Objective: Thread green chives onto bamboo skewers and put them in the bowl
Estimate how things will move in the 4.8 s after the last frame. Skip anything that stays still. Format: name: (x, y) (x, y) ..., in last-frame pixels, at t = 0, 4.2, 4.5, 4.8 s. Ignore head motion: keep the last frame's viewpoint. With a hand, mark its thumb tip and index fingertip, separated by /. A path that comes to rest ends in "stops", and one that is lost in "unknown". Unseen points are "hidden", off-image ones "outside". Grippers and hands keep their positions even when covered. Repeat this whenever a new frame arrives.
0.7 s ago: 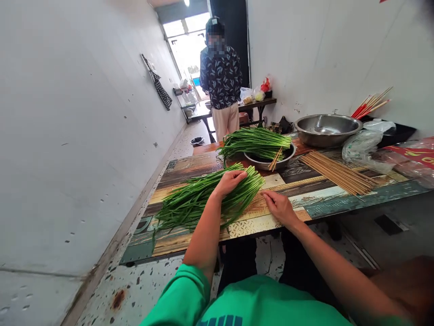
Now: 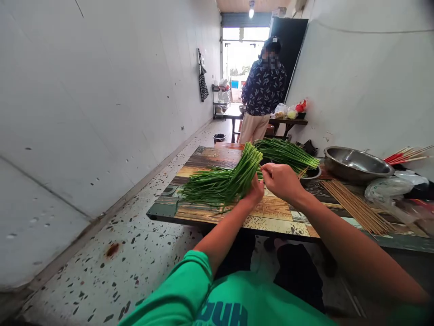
bamboo skewer: hidden (319, 214) (295, 206) (294, 208)
left hand: (261, 179)/(258, 169) (228, 193)/(230, 177) (227, 186)/(229, 171) (237, 184)/(239, 180)
right hand: (265, 172)/(261, 174) (320, 216)/(319, 212) (300, 212)/(296, 209) (299, 213)/(296, 210)

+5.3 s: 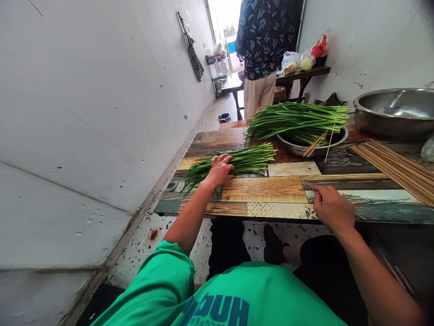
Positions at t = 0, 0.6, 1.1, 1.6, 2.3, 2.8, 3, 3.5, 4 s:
bamboo skewer: (311, 185) (312, 187) (312, 187) (314, 185) (294, 182) (299, 186) (296, 194) (293, 205) (293, 206)
left hand: (233, 175)/(234, 173) (247, 175)/(248, 161) (244, 171)/(247, 159) (252, 166)/(254, 157) (257, 175)/(256, 178) (267, 171)/(270, 168) (270, 177)/(271, 177) (266, 174)/(270, 173) (266, 174)/(270, 173)
right hand: (318, 193)/(313, 190) (318, 193)/(313, 190) (319, 192)/(314, 190) (319, 192)/(311, 186) (297, 190)/(293, 184) (298, 192)/(295, 182) (295, 194)/(291, 187) (291, 203)/(284, 196) (291, 203)/(284, 195)

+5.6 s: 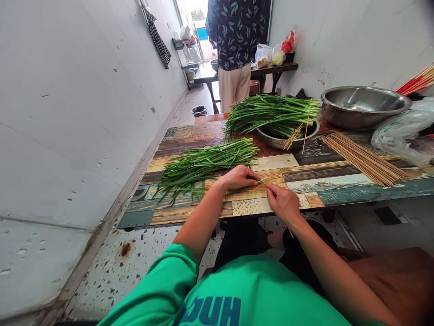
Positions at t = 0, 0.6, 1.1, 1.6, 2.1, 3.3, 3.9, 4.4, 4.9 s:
left hand: (258, 182)/(262, 181) (250, 163)/(251, 163) (249, 162)/(253, 161) (250, 163)/(253, 162) (250, 163)/(254, 163) (246, 153)/(254, 150) (253, 167)/(249, 171) (251, 159)/(254, 158) (250, 157)/(255, 154)

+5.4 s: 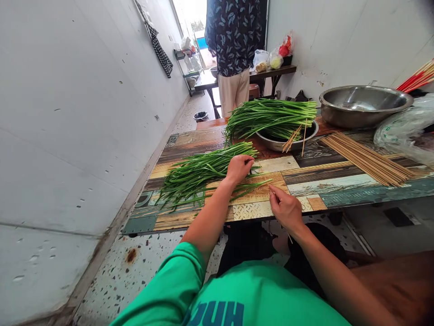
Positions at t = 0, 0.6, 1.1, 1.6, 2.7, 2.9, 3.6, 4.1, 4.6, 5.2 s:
single green chive: (248, 160) (249, 161) (249, 162) (250, 163) (251, 175) stops
left hand: (253, 161)/(255, 161) (254, 163)/(256, 163) (253, 163)/(257, 162) (253, 163)/(257, 162) (258, 171)/(263, 171) (256, 168)/(259, 168) (251, 170)/(251, 169) (251, 166)/(254, 165) stops

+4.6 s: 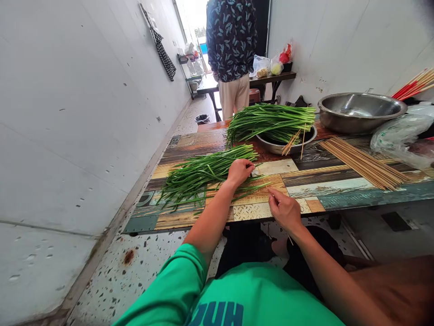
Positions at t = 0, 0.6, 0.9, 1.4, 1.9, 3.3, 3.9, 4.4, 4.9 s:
single green chive: (252, 167) (252, 166) (252, 166) (252, 166) (257, 177) (253, 180) (253, 180) (253, 180) hidden
single green chive: hidden hidden hidden hidden hidden (252, 166) (251, 166) (252, 166) (258, 177)
left hand: (254, 167)/(254, 168) (253, 167)/(254, 165) (253, 167)/(255, 165) (254, 167)/(256, 166) (259, 173)/(262, 172) (253, 168)/(255, 168) (252, 167)/(254, 168) (253, 168)/(256, 168) (258, 173)/(262, 174)

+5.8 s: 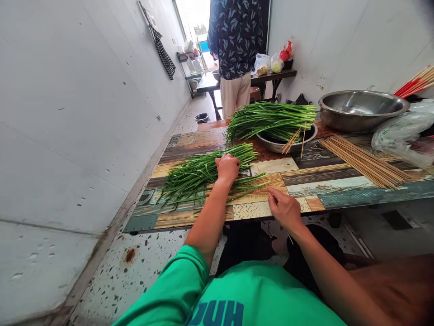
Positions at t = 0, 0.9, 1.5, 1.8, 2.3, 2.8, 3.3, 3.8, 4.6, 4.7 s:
left hand: (238, 166)/(239, 166) (250, 165)/(254, 164) (250, 166)/(256, 164) (249, 166)/(255, 164) (249, 166)/(255, 163) (249, 167)/(255, 164) (250, 167)/(256, 165) (246, 164)/(250, 163) (246, 163)/(248, 164) (249, 164)/(252, 163)

